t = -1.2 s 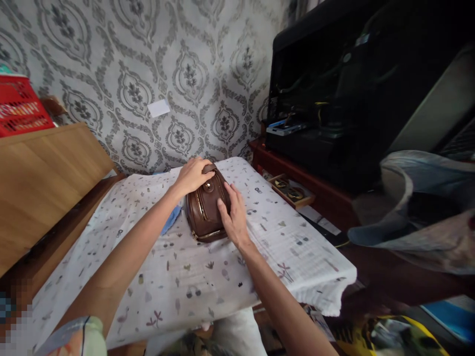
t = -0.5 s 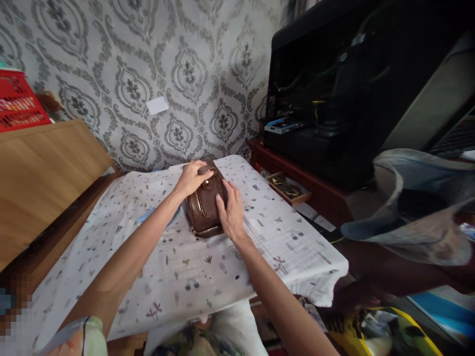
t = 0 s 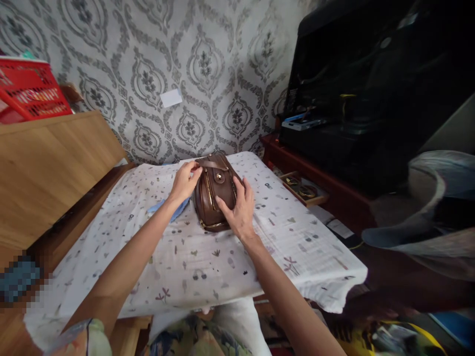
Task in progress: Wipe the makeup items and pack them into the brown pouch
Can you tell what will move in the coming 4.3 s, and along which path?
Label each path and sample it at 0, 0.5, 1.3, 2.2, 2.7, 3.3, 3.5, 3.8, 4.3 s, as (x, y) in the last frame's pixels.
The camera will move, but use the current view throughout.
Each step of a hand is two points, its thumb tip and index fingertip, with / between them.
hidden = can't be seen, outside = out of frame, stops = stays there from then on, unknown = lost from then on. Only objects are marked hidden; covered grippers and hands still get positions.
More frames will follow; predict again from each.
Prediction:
left hand: (200, 170)/(201, 170) (201, 168)/(202, 173) (229, 165)/(224, 169) (208, 177)/(209, 173) (206, 188)/(212, 176) (208, 180)/(209, 184) (209, 181)/(210, 183) (225, 180)/(229, 172) (231, 173)/(231, 175)
right hand: (217, 196)/(233, 178) (210, 202)/(233, 179) (232, 191)/(240, 181) (213, 201)/(243, 181) (212, 207)/(245, 181) (211, 204)/(245, 180) (222, 202)/(243, 180) (232, 199)/(244, 179) (230, 198)/(242, 181)

